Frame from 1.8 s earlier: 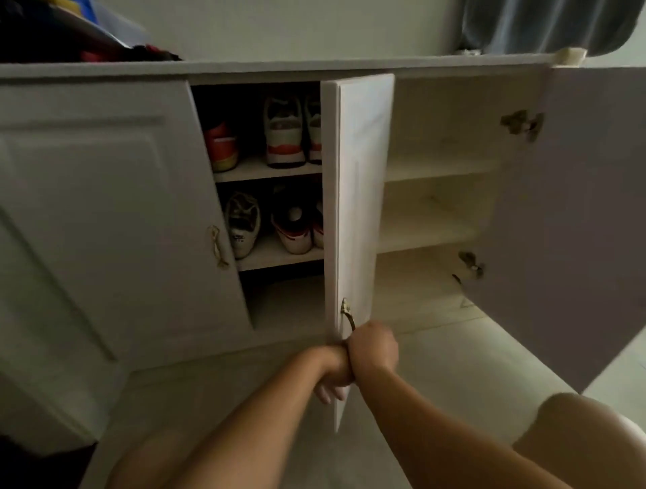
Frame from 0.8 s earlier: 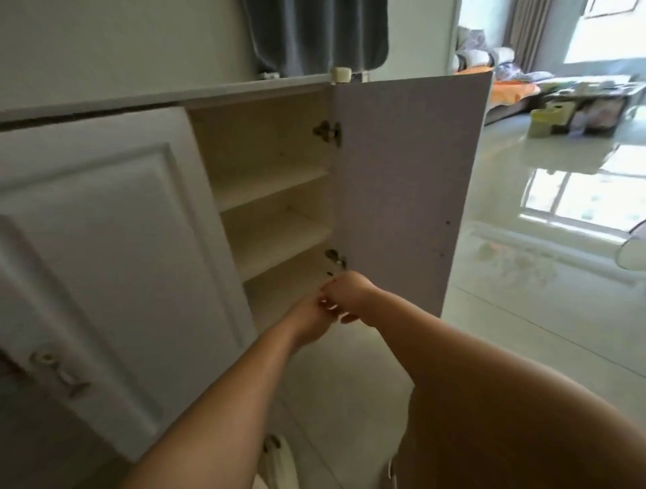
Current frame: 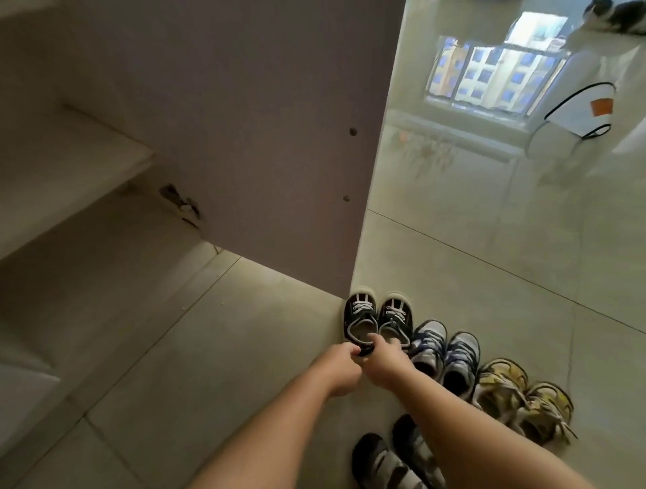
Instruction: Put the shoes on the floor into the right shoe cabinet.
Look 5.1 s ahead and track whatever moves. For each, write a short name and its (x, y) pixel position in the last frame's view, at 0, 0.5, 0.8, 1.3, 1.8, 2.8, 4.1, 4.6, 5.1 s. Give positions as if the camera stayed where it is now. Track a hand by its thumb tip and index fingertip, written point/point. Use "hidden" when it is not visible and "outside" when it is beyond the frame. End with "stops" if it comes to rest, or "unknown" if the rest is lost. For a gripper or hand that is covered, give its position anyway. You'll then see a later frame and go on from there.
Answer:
pair of black canvas shoes: (378, 321) (353, 340) (232, 282) outside outside outside stops
pair of navy and white Nike sneakers: (445, 358) (445, 358) (445, 358) hidden hidden hidden (443, 353) (295, 358) hidden
left hand: (353, 366)/(359, 347) (313, 356)/(314, 335) (216, 306)/(224, 275) outside outside (121, 228)/(113, 185) (382, 397)/(388, 361) (293, 387)/(295, 318) outside
right hand: (351, 356)/(367, 335) (325, 357)/(343, 357) (212, 308)/(228, 304) outside outside (89, 189)/(91, 188) (415, 379)/(420, 374) (273, 380)/(276, 366) outside

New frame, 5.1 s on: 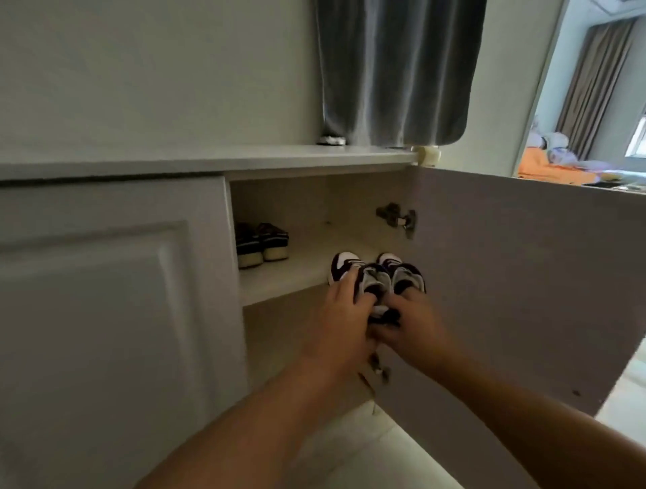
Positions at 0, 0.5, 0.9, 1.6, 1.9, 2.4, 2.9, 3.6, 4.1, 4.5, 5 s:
pair of navy and white Nike sneakers: (378, 280) (329, 240) (327, 235) (325, 231) (323, 230) stops
left hand: (379, 323)/(377, 290) (339, 262)/(326, 238) (331, 250)/(319, 224) (315, 243)/(308, 220) (314, 243)/(312, 232) (319, 249)/(319, 241) (392, 336)/(385, 333) outside outside outside outside
right hand: (364, 323)/(367, 300) (331, 253)/(333, 241) (336, 245)/(330, 234) (321, 244)/(329, 226) (321, 243)/(330, 225) (323, 248)/(328, 239) (389, 309)/(378, 301) outside outside outside outside

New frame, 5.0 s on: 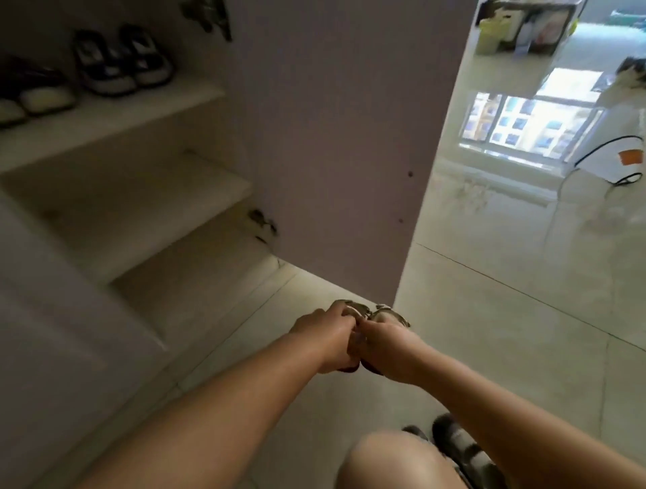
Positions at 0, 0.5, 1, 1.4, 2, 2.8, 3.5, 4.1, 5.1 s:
pair of yellow and beige sneakers: (370, 321) (193, 223) (124, 200) (96, 198) (101, 212) stops
pair of grey sandals with black toes: (454, 446) (454, 446) (454, 446) (454, 446) (454, 446) (454, 446) (476, 469) (381, 331) (163, 162)
left hand: (363, 356)/(361, 319) (190, 265)/(181, 234) (131, 228)/(110, 211) (96, 218)/(67, 201) (171, 240)/(156, 205) (484, 448)/(481, 434) (470, 436)/(473, 426) (392, 335)/(396, 325) (188, 198)/(179, 169)
right hand: (351, 339)/(353, 332) (179, 259)/(182, 242) (128, 222)/(144, 231) (101, 209)/(100, 216) (172, 235)/(163, 218) (510, 463)/(491, 454) outside/(463, 474) (382, 357)/(385, 343) (180, 180)/(185, 172)

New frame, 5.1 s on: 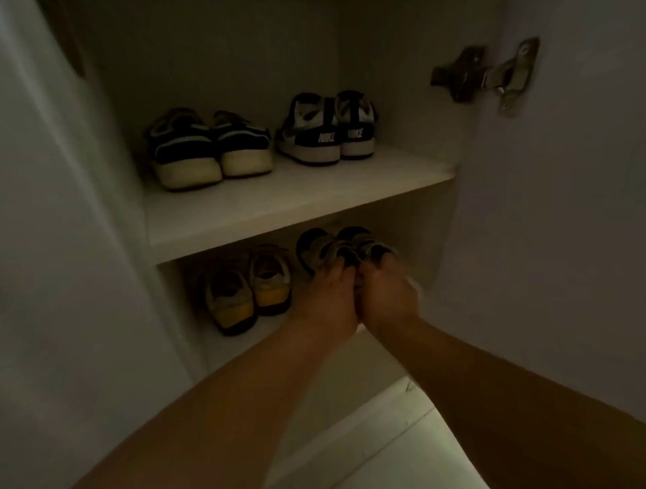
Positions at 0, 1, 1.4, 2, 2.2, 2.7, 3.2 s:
pair of grey sandals with black toes: (345, 252) (333, 261) stops
left hand: (358, 301)/(354, 259) outside/(571, 427) unknown
right hand: (354, 274)/(357, 263) outside/(536, 431) unknown

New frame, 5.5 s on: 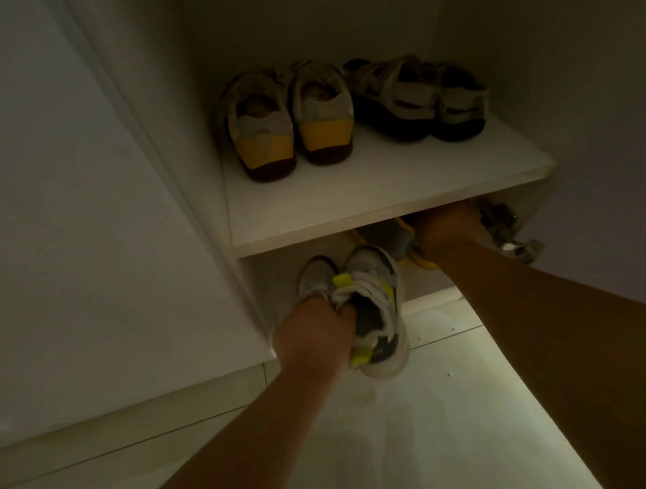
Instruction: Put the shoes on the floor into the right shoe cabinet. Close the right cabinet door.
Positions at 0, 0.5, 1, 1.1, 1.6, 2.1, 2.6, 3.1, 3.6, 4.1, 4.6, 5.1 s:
white cabinet door with mauve inner face: (601, 217) (601, 217) (601, 217) (601, 217) (601, 217) (601, 217) (601, 217) outside (622, 124) (506, 97) (487, 89) (480, 77)
pair of grey sneakers with lime tabs: (353, 308) (342, 279) (333, 254) (333, 252) (315, 278) (315, 278) (315, 278) (315, 278) (315, 278) hidden hidden hidden
pair of blue rain boots with yellow trim: hidden hidden (405, 237) (409, 236) (424, 242) (424, 242) (424, 242) (424, 242) (424, 242) hidden hidden hidden

